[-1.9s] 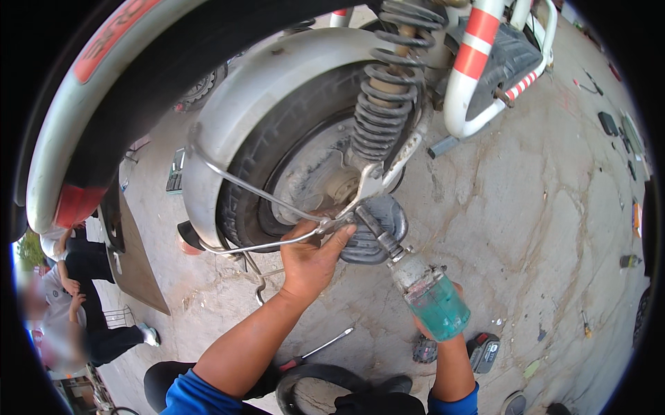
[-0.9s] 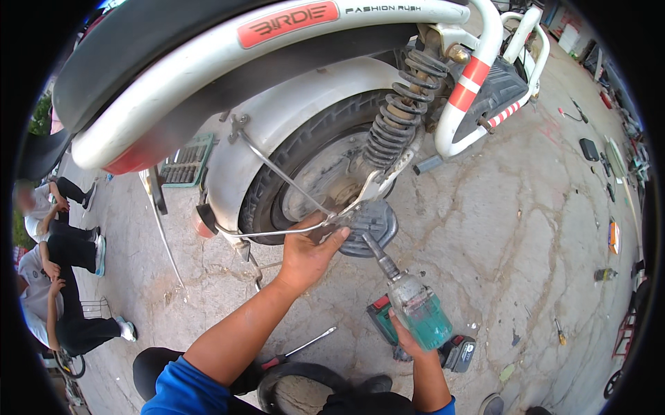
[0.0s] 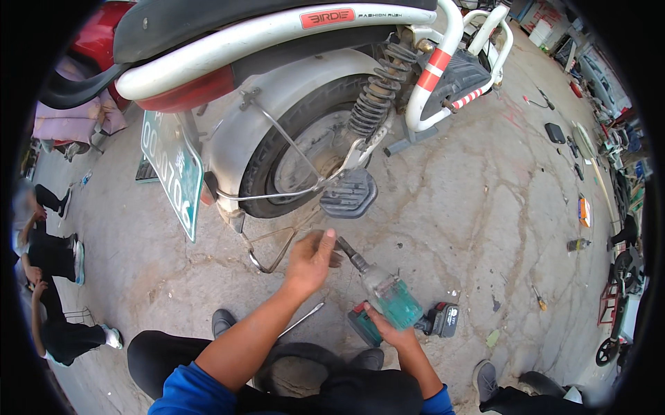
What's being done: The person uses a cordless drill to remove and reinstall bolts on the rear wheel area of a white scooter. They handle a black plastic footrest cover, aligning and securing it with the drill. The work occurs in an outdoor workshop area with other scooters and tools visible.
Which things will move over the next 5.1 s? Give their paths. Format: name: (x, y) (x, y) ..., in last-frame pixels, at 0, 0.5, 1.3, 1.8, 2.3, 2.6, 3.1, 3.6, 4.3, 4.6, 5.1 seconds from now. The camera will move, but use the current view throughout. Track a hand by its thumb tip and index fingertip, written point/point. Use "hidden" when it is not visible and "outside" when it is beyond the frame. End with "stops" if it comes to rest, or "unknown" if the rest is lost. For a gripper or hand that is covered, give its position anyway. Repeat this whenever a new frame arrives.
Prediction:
teal cordless impact wrench: (391, 299) (322, 315) (307, 313) stops
left hand: (334, 231)/(335, 240) (320, 188)/(324, 189) (326, 197)/(333, 193) (328, 199)/(333, 197) (327, 200)/(330, 202) (326, 201)/(330, 202) (326, 196)/(329, 197) (320, 196)/(326, 200) (320, 196)/(327, 201) (318, 195)/(326, 195) (317, 194)/(325, 194)
right hand: (367, 307)/(369, 300) (335, 334)/(338, 308) (349, 197)/(351, 189) (352, 197)/(351, 189) (349, 200)/(349, 191) stops

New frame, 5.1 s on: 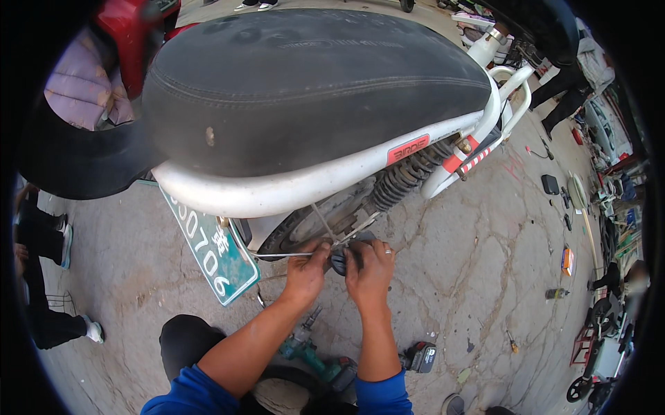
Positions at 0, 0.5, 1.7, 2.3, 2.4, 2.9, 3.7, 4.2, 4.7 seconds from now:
left hand: (326, 245)/(333, 245) (324, 246)/(331, 247) (325, 248)/(331, 246) (323, 251)/(330, 244) (322, 251)/(329, 244) (320, 250)/(325, 244) (312, 242)/(318, 235) stops

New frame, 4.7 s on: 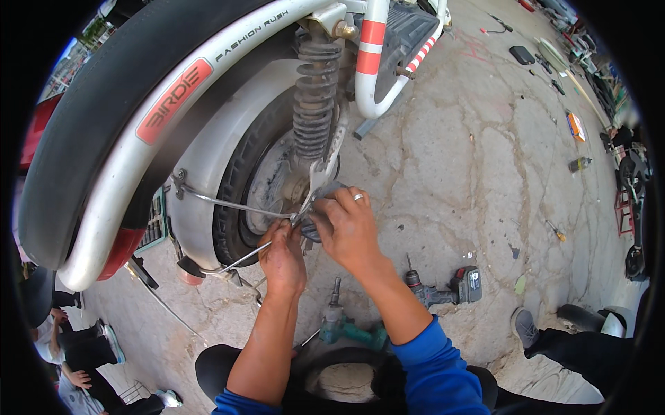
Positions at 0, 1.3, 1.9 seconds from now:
left hand: (283, 225)/(287, 217) (293, 231)/(297, 219) (297, 232)/(296, 222)

